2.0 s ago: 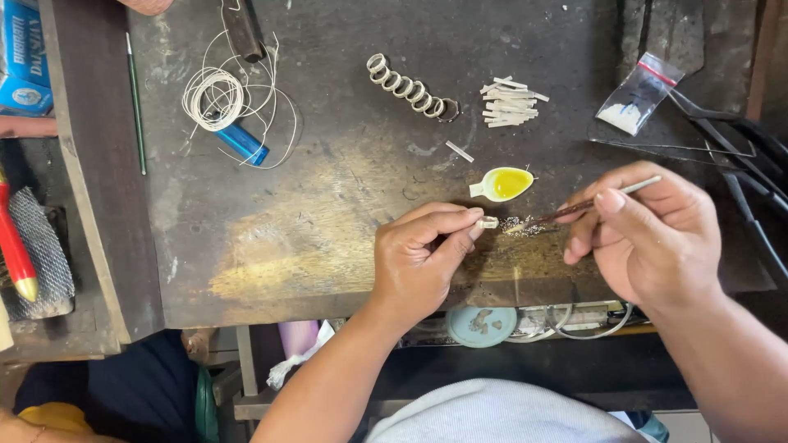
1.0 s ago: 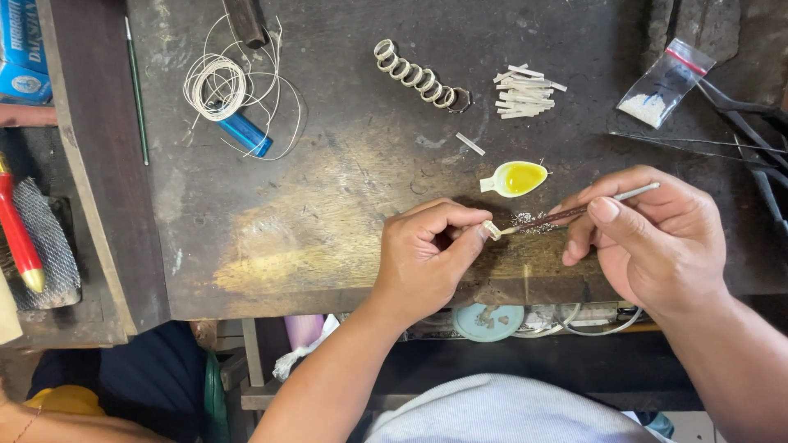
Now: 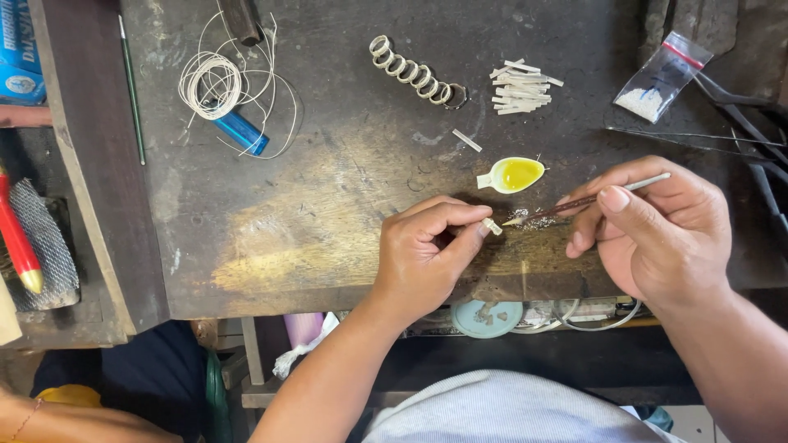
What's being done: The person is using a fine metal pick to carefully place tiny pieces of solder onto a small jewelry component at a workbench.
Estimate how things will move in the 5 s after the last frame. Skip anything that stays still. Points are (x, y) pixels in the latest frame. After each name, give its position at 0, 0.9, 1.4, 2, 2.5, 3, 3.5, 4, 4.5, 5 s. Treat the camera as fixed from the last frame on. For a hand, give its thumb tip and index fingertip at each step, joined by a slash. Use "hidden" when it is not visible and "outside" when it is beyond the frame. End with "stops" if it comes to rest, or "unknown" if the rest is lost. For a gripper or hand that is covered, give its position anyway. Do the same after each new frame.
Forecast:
small silver ring: (491, 226) (476, 205) (490, 224) (523, 248) (534, 261) (519, 287) (478, 227) (491, 221) stops
thin brown brush pick with silver end: (586, 199) (598, 214) (577, 252) (585, 242) (591, 248) (567, 285) (629, 240) (636, 170) (610, 163) (603, 166)
left hand: (487, 223)/(493, 215) (471, 219)/(470, 207) (485, 234)/(491, 232) (526, 268)/(517, 249) (502, 256)/(505, 225) (516, 290)/(518, 243) (474, 222)/(477, 208) (484, 223)/(487, 216) stops
right hand: (604, 195)/(592, 194) (621, 197)/(600, 209) (561, 250)/(525, 259) (531, 255)/(520, 242) (534, 260)/(526, 248) (530, 274)/(512, 274) (583, 241)/(561, 231) (614, 181)/(602, 164) (583, 160)/(588, 161) (579, 163)/(583, 161)

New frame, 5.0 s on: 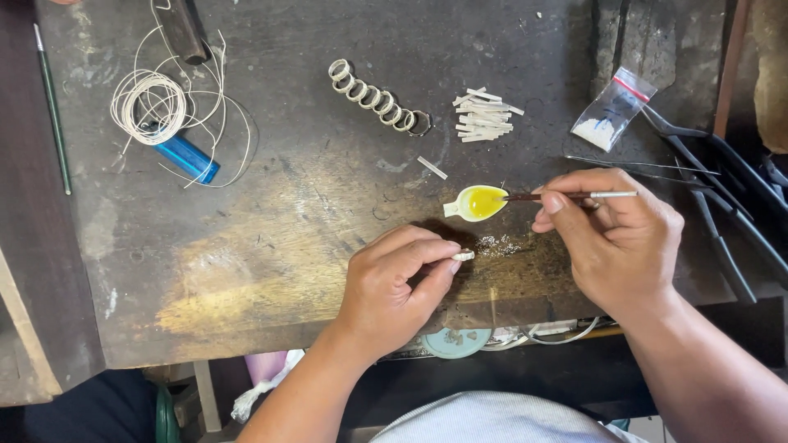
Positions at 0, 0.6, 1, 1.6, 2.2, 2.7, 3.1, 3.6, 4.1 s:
small silver ring: (463, 256) (464, 258) (462, 262) (461, 262) (462, 263) (463, 269) (462, 270) (462, 272) (466, 264)
thin brown brush pick with silver end: (569, 196) (571, 196) (580, 195) (569, 227) (570, 227) (570, 225) (569, 225) (560, 225) (568, 236)
left hand: (457, 256)/(458, 251) (458, 259)/(461, 253) (457, 260)/(463, 252) (453, 257)/(460, 247) (454, 258)/(462, 250) (454, 261)/(465, 256) outside (457, 264)/(466, 262) (455, 258)/(465, 251)
right hand: (545, 192)/(549, 190) (555, 196)/(555, 192) (566, 193)/(563, 191) (561, 225)/(559, 231) (562, 224)/(563, 232) (561, 225)/(560, 229) (555, 227)/(554, 229) (552, 223)/(550, 225) (558, 235)/(559, 239)

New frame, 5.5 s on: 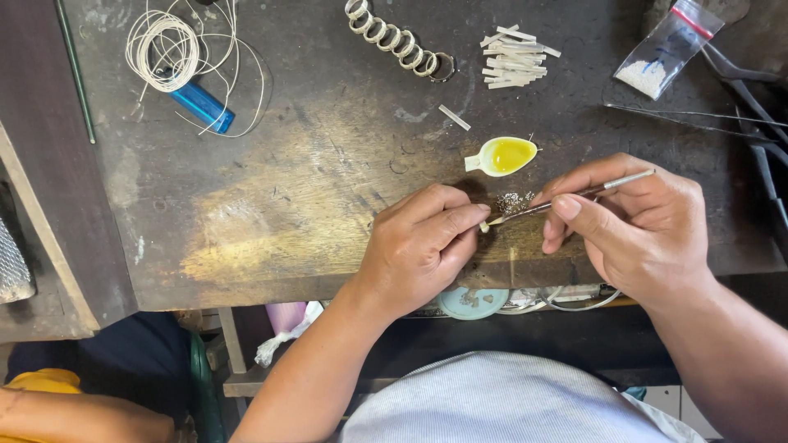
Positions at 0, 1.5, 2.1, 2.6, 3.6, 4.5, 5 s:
small silver ring: (484, 226) (491, 211) (492, 215) (488, 220) (487, 232) stops
thin brown brush pick with silver end: (571, 197) (599, 172) (594, 173) (600, 173) (570, 202) (570, 206) (581, 201)
right hand: (554, 204)/(549, 194) (598, 166)/(593, 165) (590, 168)/(588, 168) (596, 166)/(596, 171) (577, 197)/(568, 196) (578, 211)/(570, 196) (595, 200)/(582, 193)

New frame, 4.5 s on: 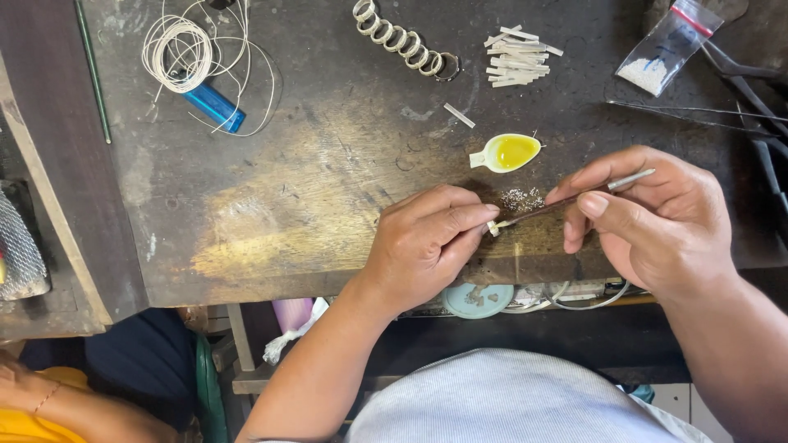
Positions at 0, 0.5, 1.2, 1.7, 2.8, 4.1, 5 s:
small silver ring: (492, 228) (495, 227) (497, 212) stops
right hand: (582, 203)/(574, 188) (599, 191)/(587, 184) (591, 189)/(586, 184) stops

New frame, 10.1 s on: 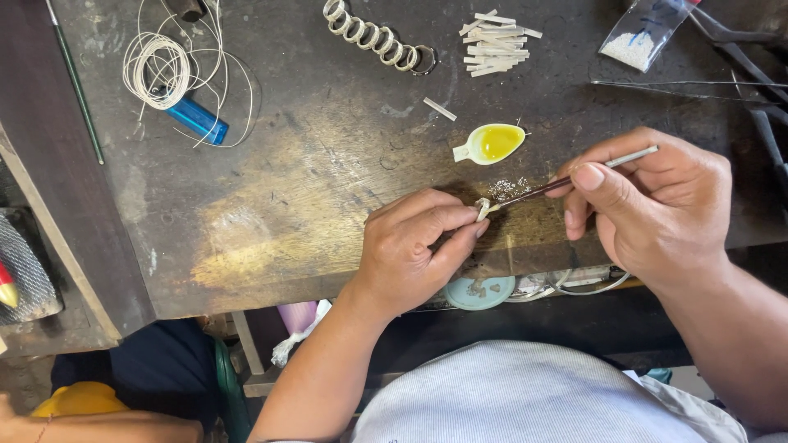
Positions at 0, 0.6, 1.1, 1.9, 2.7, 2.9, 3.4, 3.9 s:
small silver ring: (483, 208) (484, 209) (485, 210) (480, 213) (479, 202) (477, 192) (473, 190) (471, 199)
thin brown brush pick with silver end: (573, 180) (573, 181) (585, 175) (593, 154) (587, 153) (583, 164) (564, 166) (570, 168)
left hand: (484, 218)/(476, 218) (484, 218)/(477, 218) (481, 218)/(478, 215) (472, 219)/(474, 212) (468, 203)/(472, 200) (467, 198)/(469, 192) (463, 196)/(465, 190) (461, 195)/(463, 189)
right hand: (576, 173)/(569, 170) (577, 174)/(571, 171) (594, 165)/(588, 170) (606, 141)/(602, 148) (600, 139)/(596, 148) (601, 156)/(595, 159) (573, 164)/(571, 167) (586, 166)/(583, 162)

